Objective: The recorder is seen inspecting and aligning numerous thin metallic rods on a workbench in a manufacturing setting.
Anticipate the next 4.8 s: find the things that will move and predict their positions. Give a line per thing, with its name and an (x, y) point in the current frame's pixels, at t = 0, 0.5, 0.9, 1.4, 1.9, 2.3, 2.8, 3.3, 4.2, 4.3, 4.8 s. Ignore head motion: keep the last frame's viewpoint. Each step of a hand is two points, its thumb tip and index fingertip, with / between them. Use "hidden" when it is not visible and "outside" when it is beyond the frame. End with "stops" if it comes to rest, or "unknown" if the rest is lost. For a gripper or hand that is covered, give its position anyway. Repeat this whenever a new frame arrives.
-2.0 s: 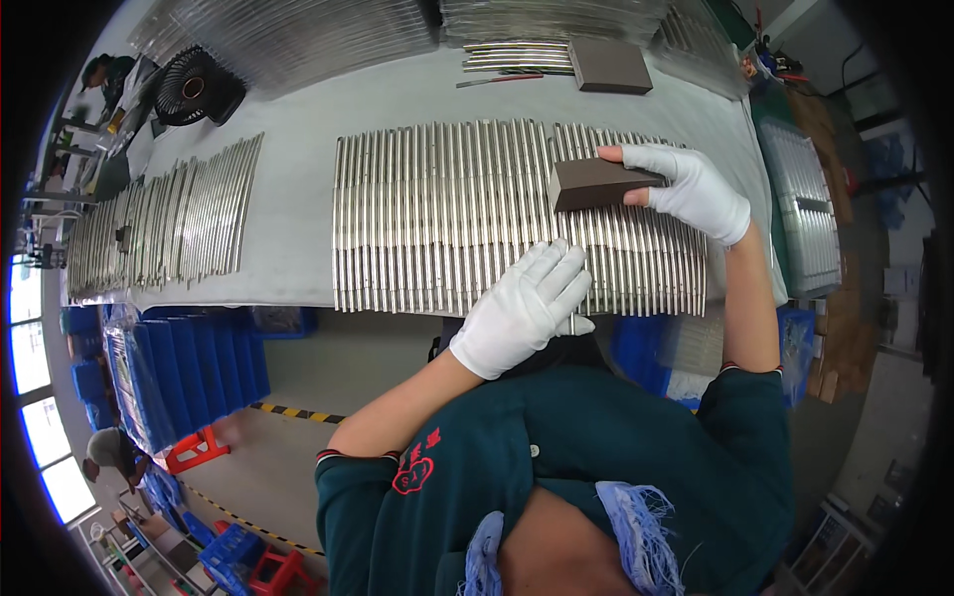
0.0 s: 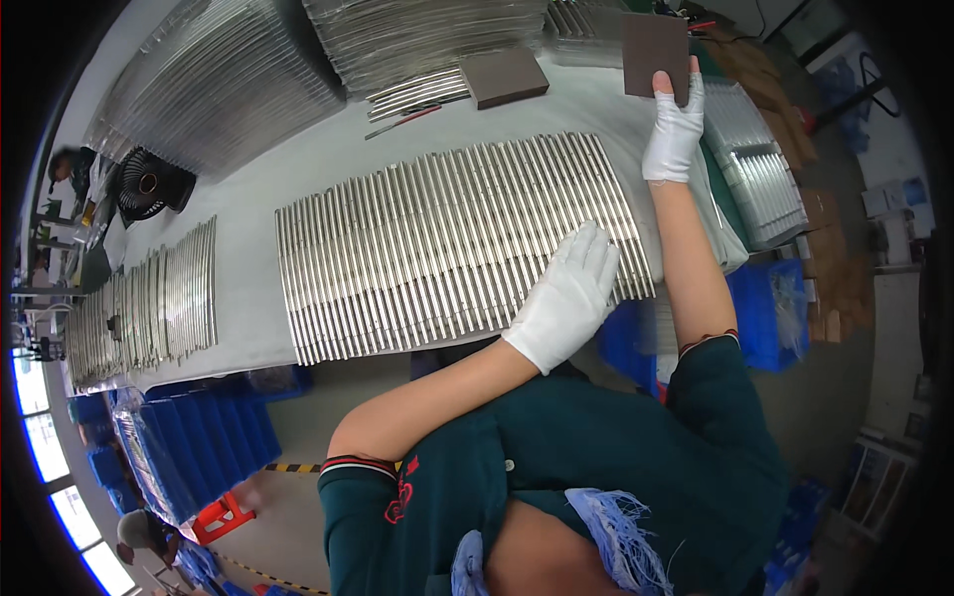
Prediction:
brown sanding sponge block: (654, 55) (634, 57) (607, 177) (580, 187) (518, 104) (507, 120) (548, 82) (592, 194) (480, 124) (464, 115) (454, 108)
left hand: (601, 303)/(607, 246) (598, 300)/(608, 253) (615, 311)/(613, 265) (616, 310)/(607, 272) (614, 313)/(613, 264) (611, 315)/(617, 258) (610, 306)/(620, 262) (624, 321)/(626, 281) (628, 334)/(631, 262) (629, 327)/(631, 259) (648, 320)/(640, 242)
right hand: (657, 71)/(689, 58) (648, 74)/(673, 51) (632, 196)/(604, 146) (613, 202)/(580, 154) (544, 118)/(522, 66) (525, 122)/(507, 86) (569, 105)/(563, 55) (622, 214)/(589, 161) (501, 119)/(478, 83) (483, 109)/(465, 87) (478, 97)/(455, 86)

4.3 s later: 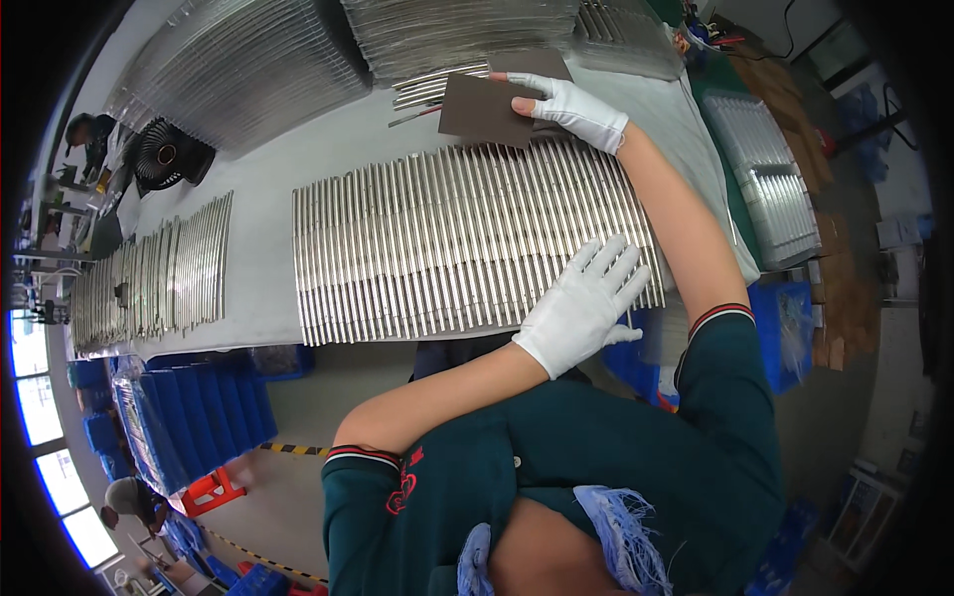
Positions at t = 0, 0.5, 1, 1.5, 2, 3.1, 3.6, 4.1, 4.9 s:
brown sanding sponge block: (486, 110) (476, 103) (541, 67) (650, 68) (658, 67) (594, 72) (387, 199) (336, 225) (323, 162)
left hand: (635, 335)/(642, 267) (654, 330)/(653, 251) (519, 276)/(499, 210) (337, 229)/(305, 221) (338, 255)/(311, 239) (366, 294)/(335, 254) (365, 331)/(354, 289) (378, 342)/(353, 298) (384, 351)/(359, 299)
right hand: (506, 105)/(489, 82) (501, 94)/(478, 81) (565, 74)/(556, 46) (661, 79)/(679, 61) (666, 82)/(686, 67) (607, 87)/(627, 48) (412, 212)/(389, 160) (376, 231)/(323, 204) (332, 182)/(336, 115)

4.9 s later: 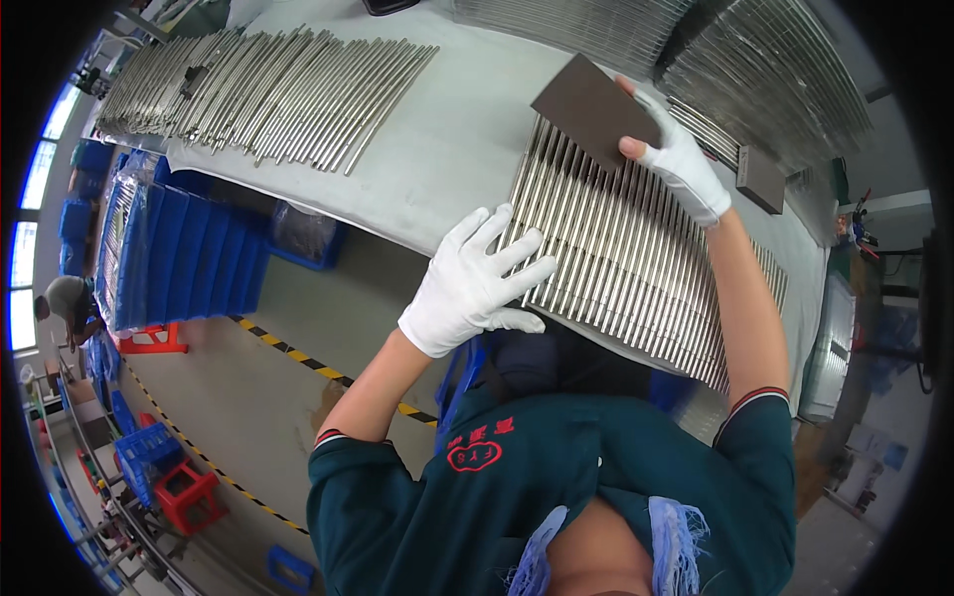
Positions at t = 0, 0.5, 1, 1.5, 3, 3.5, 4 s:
brown sanding sponge block: (593, 110) (514, 77) (603, 96) (663, 134) (767, 222) (798, 208) (802, 216)
row of thin metal rods: (644, 250) (644, 250) (644, 250) (644, 250) (644, 250) (637, 270) (619, 263)
left hand: (527, 323)/(546, 261) (530, 307)/(514, 218) (519, 314)/(513, 211) (518, 309)/(501, 208) (514, 213)/(491, 166) (555, 209)/(520, 152) (460, 149)/(463, 131)
right hand: (612, 142)/(621, 79) (544, 73)/(521, 62) (646, 96)/(603, 82) (705, 134)/(662, 120) (795, 231)/(772, 204) (814, 233)/(826, 221) (800, 227)/(823, 220)

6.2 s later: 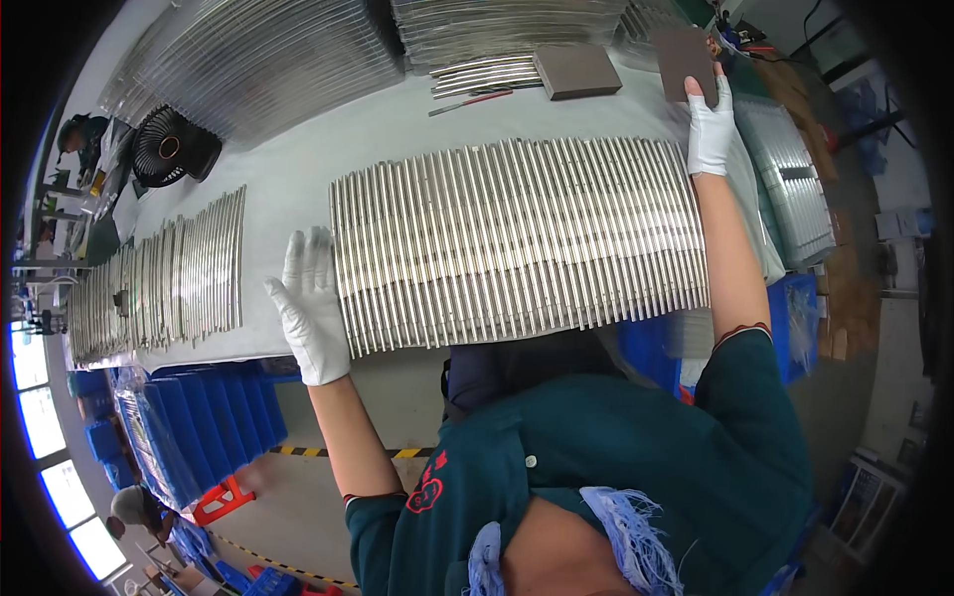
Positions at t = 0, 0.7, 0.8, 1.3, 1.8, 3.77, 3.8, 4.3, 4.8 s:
brown sanding sponge block: (686, 64) (685, 66) (684, 64) (688, 64) (694, 64) (683, 58) (663, 64) (468, 251) (468, 251)
row of thin metal rods: (522, 241) (524, 240) (522, 241) (516, 235) (521, 232) (498, 232) stops
left hand: (256, 287)/(295, 237) (272, 274)/(301, 234) (279, 273)/(306, 233) (351, 229)/(334, 200) (409, 186)/(381, 140) (363, 353)/(384, 376) (370, 351)/(391, 371) (388, 326)/(403, 345) (364, 324)/(338, 320)
right hand: (685, 76)/(712, 64) (686, 76)/(715, 63) (685, 76)/(714, 63) (691, 75)/(715, 64) (698, 77)/(720, 67) (711, 65)/(694, 47) (695, 73)/(672, 53) (468, 242)/(417, 192) (330, 342)/(314, 320)

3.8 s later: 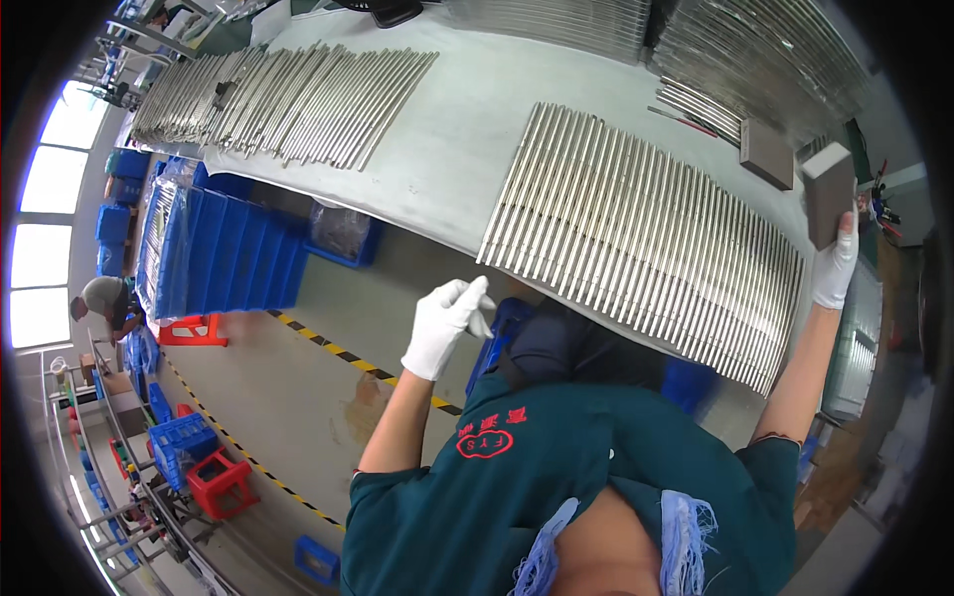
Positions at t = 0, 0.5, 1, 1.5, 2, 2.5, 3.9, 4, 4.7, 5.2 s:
brown sanding sponge block: (829, 195) (660, 233) stops
brown sanding sponge block: (766, 153) (766, 153) (766, 153) (766, 153) (765, 143) (572, 173) (496, 190) (536, 216) (464, 180) (461, 180)
thin metal rod: hidden (534, 186) (566, 201) (454, 196) (492, 213) (492, 196) (516, 215) (522, 197) (514, 219) (513, 219)
left hand: (480, 270)/(484, 300) (512, 257)/(511, 282) (527, 239)/(505, 220) (449, 244)/(473, 262) (471, 260)/(493, 284) (462, 242)/(490, 264) (486, 249)/(486, 254) (486, 251)/(486, 250) (488, 253)/(482, 249) (488, 257)/(477, 249)
right hand: (848, 218)/(837, 191) (646, 230)/(633, 162) (543, 230)/(531, 201) (508, 209)/(500, 170) (732, 146)/(756, 114) (587, 199)/(590, 114) (535, 225)/(502, 174) (570, 251)/(539, 196) (510, 219)/(474, 172) (508, 223)/(473, 173)

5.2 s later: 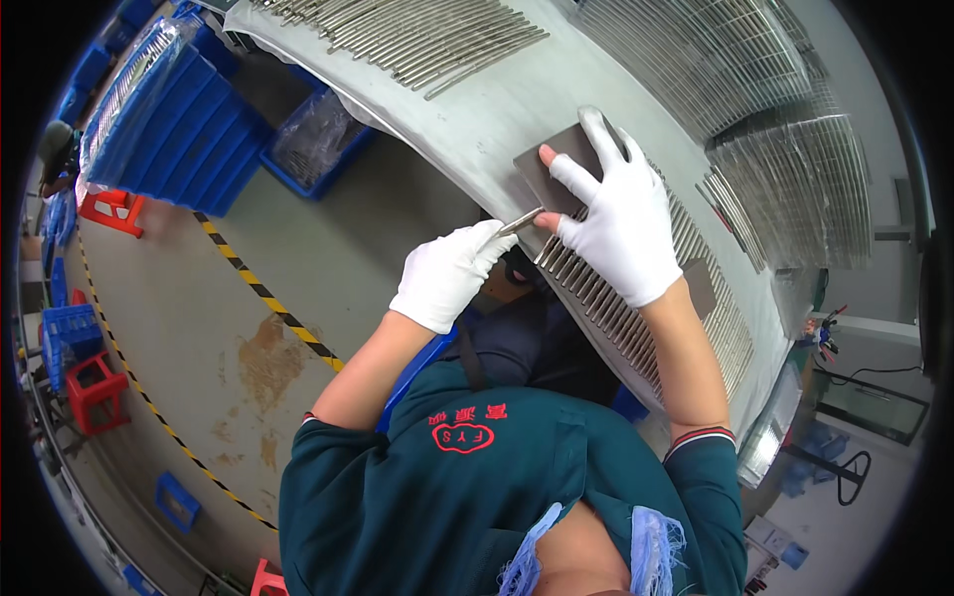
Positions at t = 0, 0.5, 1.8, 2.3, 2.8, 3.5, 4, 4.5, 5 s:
brown sanding sponge block: (566, 170) (612, 235) (577, 180) (596, 210) (580, 192) (746, 244) (762, 282) (762, 282) (742, 271)
thin metal rod: (528, 218) (544, 209) (534, 228) (538, 230) (529, 234) (544, 216) (513, 194) (513, 194) (525, 203)
left hand: (506, 246)/(491, 233) (511, 242)/(502, 235) (518, 245)/(505, 239) (517, 251)/(503, 247) (517, 252)/(504, 244) (507, 250)/(496, 238) (491, 229)/(493, 249) (486, 226)/(489, 251) (497, 237)/(494, 241)
right hand: (556, 226)/(552, 164) (595, 267)/(597, 206) (559, 236)/(557, 173) (584, 255)/(586, 189) (566, 249)/(564, 182) (726, 262)/(758, 218) (648, 331)/(690, 247) (632, 339)/(682, 261) (727, 279)/(764, 265)

